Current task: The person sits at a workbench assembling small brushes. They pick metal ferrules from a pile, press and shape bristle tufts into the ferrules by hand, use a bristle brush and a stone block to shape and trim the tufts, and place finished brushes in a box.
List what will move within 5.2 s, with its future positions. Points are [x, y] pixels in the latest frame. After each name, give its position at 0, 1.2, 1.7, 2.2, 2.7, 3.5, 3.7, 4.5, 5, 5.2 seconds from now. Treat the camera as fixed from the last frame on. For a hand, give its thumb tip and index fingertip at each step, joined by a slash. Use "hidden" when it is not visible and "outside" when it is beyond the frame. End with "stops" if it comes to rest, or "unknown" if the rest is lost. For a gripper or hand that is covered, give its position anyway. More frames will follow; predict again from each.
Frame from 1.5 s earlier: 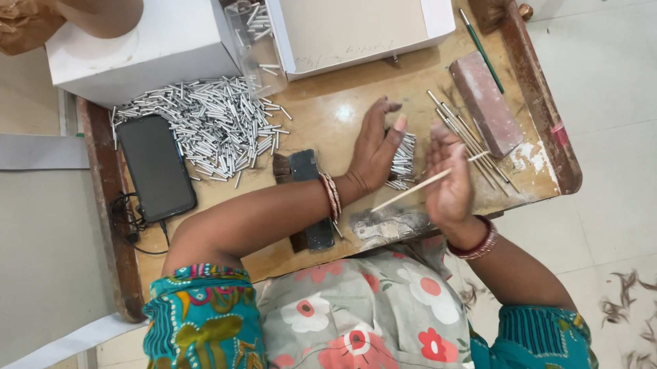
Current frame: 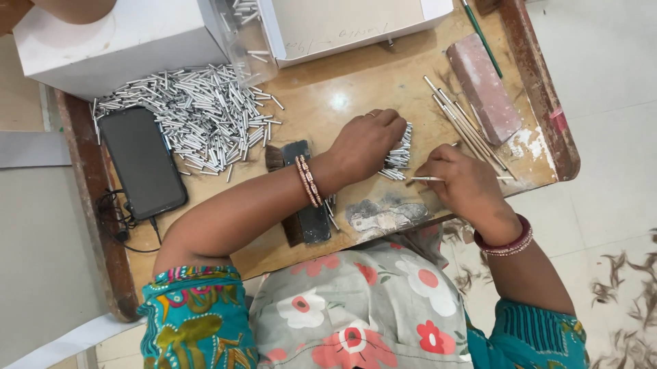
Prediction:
long thin wooden stick: [460, 178] [425, 160] [478, 177] [418, 180] [437, 158] [468, 124] [432, 152] [391, 149] [450, 96] [429, 81]
bunch of bristle-filled metal ferrules: [397, 152] [392, 133] [401, 143] [401, 146] [399, 130] [388, 129] [390, 133] [395, 126] stops
left hand: [396, 144]/[396, 134] [360, 136]/[362, 130] [389, 138]/[399, 109] [406, 117]/[400, 95] [387, 79]/[385, 50] [378, 157]/[405, 100] [384, 159]/[398, 113] [383, 143]/[395, 117] [382, 127]/[388, 109] [378, 128]/[384, 110]
right hand: [430, 181]/[417, 177] [421, 164]/[424, 159] [483, 145]/[464, 120] [453, 149]/[427, 122] [391, 180]/[392, 174] [448, 117]/[448, 113] [450, 115]/[426, 104] [412, 113]/[390, 94] [481, 42]/[448, 27] outside

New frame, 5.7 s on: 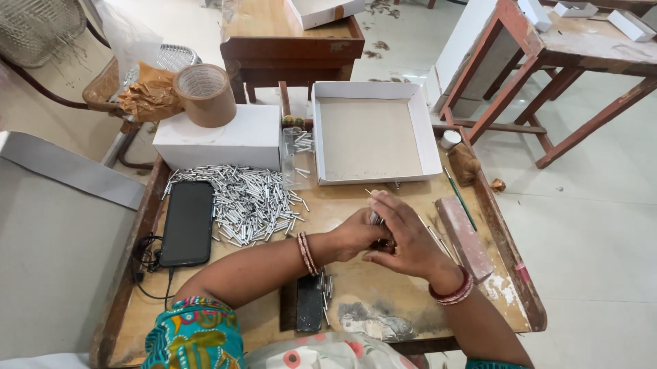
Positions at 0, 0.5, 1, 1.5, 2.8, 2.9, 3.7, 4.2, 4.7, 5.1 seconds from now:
bunch of bristle-filled metal ferrules: [378, 222] [373, 234] [374, 233] [376, 235] [372, 238] [371, 237] [376, 233] [370, 242] [380, 249] [371, 247]
left hand: [395, 232]/[396, 227] [390, 246]/[391, 235] [391, 248]/[395, 240] [391, 249]/[393, 236] [392, 252]/[394, 242] [391, 251]/[395, 243] [387, 251]/[385, 246] [383, 256]/[382, 251] [389, 262]/[389, 261] [382, 261]/[384, 258]
right hand: [367, 259]/[371, 205] [363, 257]/[364, 218] [367, 251]/[368, 220] [365, 258]/[372, 221] [358, 269]/[366, 225] [358, 268]/[366, 227] [386, 223]/[390, 222] [370, 240]/[372, 236] [390, 229]/[393, 227] [374, 243]/[373, 243]

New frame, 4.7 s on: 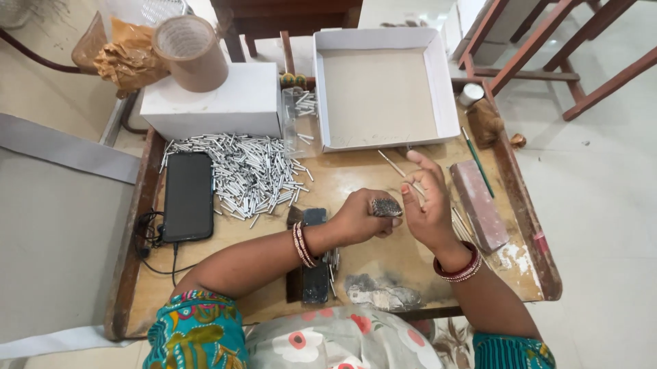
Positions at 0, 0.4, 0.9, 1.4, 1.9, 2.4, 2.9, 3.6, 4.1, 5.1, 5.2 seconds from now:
bunch of bristle-filled metal ferrules: [385, 208] [376, 206] [380, 208] [381, 205] [375, 191] [372, 193] [379, 202] [383, 207] stops
left hand: [394, 221]/[394, 220] [387, 220]/[388, 217] [390, 223]/[392, 221] [387, 225]/[389, 221] [388, 210]/[390, 200] [388, 205]/[388, 199] [394, 212]/[388, 210] [396, 221]/[392, 216] [394, 226]/[387, 223] [390, 227]/[392, 219] [396, 226]/[396, 218]
right hand: [398, 187]/[401, 185] [380, 201]/[379, 202] [378, 206]/[378, 198] [383, 192]/[389, 193] [387, 193]/[395, 192] [389, 194]/[395, 191] [395, 201]/[391, 191] [387, 203]/[389, 197] [389, 205]/[391, 194] [388, 205]/[391, 205] [405, 180]/[411, 177]

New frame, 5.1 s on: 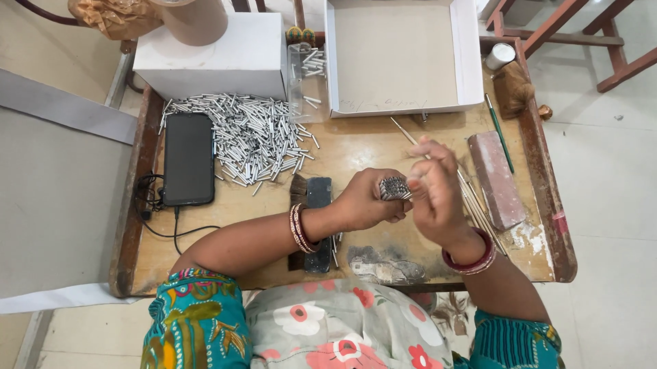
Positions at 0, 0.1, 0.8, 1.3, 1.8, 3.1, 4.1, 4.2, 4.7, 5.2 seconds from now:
bunch of bristle-filled metal ferrules: [394, 189] [396, 189] [396, 189] [395, 185] [387, 178] [381, 109] [356, 126] stops
dark flat rectangular block: [318, 225] [318, 225] [318, 225] [318, 225] [318, 225] [318, 225] [337, 225] [334, 235] [345, 235] [360, 240]
row of brown bristles: [298, 223] [298, 223] [298, 223] [298, 223] [298, 223] [298, 223] [321, 234] [318, 246] [332, 238] [341, 245]
left hand: [402, 206]/[405, 198] [409, 206]/[410, 197] [402, 207]/[404, 204] [402, 201]/[399, 197] [400, 190]/[400, 184] [368, 104]/[401, 101] [312, 279]/[325, 185] [310, 291]/[320, 194] [327, 277]/[328, 204] [331, 294]/[335, 210]
right hand: [402, 184]/[406, 184] [423, 158]/[430, 155] [407, 171]/[409, 168] [407, 172]/[411, 172] [404, 174]/[412, 174] [490, 134]/[512, 128] [378, 270]/[383, 252] [344, 298]/[350, 273] [330, 296]/[346, 282] [342, 304]/[363, 289]

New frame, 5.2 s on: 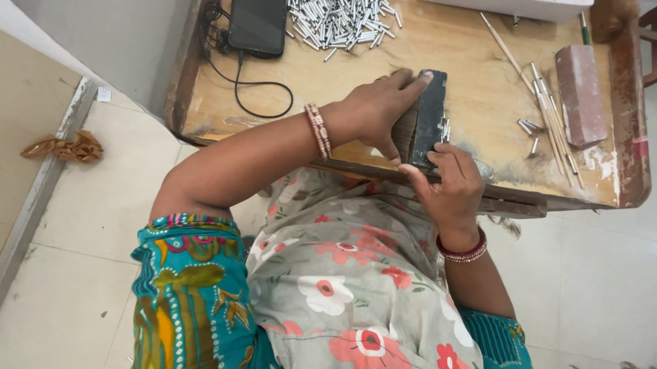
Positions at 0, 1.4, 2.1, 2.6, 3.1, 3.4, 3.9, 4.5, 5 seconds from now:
row of brown bristles: [406, 126] [408, 125] [408, 125] [408, 125] [408, 125] [408, 130] [415, 120] [414, 106] [414, 106]
single ferrule with bristle tip: hidden hidden [510, 134] [473, 107] stops
left hand: [390, 162]/[425, 73] [395, 114]/[393, 90] [397, 117]/[393, 91] [398, 124]/[396, 99] [386, 114]/[400, 95] [386, 132]/[406, 103] [379, 149]/[411, 115] [392, 168]/[398, 139] [399, 173]/[395, 168]
right hand: [405, 166]/[432, 156] [459, 175]/[459, 172] [522, 152]/[528, 153] [531, 118]/[539, 106] [468, 151]/[481, 131] [429, 173]/[444, 152] [413, 174]/[429, 157] [409, 161]/[415, 167] [419, 166]/[424, 168]

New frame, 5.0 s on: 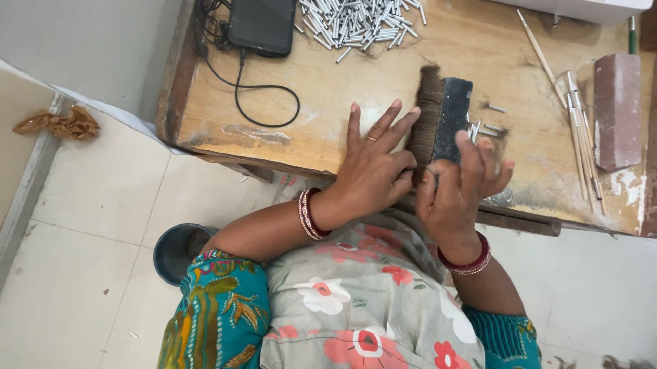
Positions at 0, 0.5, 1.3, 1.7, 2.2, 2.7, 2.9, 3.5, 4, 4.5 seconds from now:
small tuft of brown bristles: hidden [444, 186] [435, 183] [482, 178] [481, 178] [473, 180] [470, 185] [465, 191] [461, 195] [459, 193]
small silver metal ferrule: hidden hidden hidden hidden hidden [465, 171] [461, 177] [453, 182] stops
left hand: [407, 177]/[404, 172] [442, 189]/[435, 187] [435, 182]/[427, 186] [358, 51]/[360, 40] [355, 43]/[358, 33] [453, 163]/[456, 160] [449, 170]/[454, 167] [443, 183]/[447, 179] [446, 187]/[451, 184] [443, 189]/[448, 186]
right hand: [430, 169]/[435, 171] [445, 192]/[451, 183] [434, 184]/[444, 177] [489, 180]/[490, 178] [488, 184]/[492, 176] [487, 190]/[484, 179] [480, 194]/[481, 185] [435, 208]/[483, 183] [460, 191]/[473, 193] [457, 188]/[469, 192]

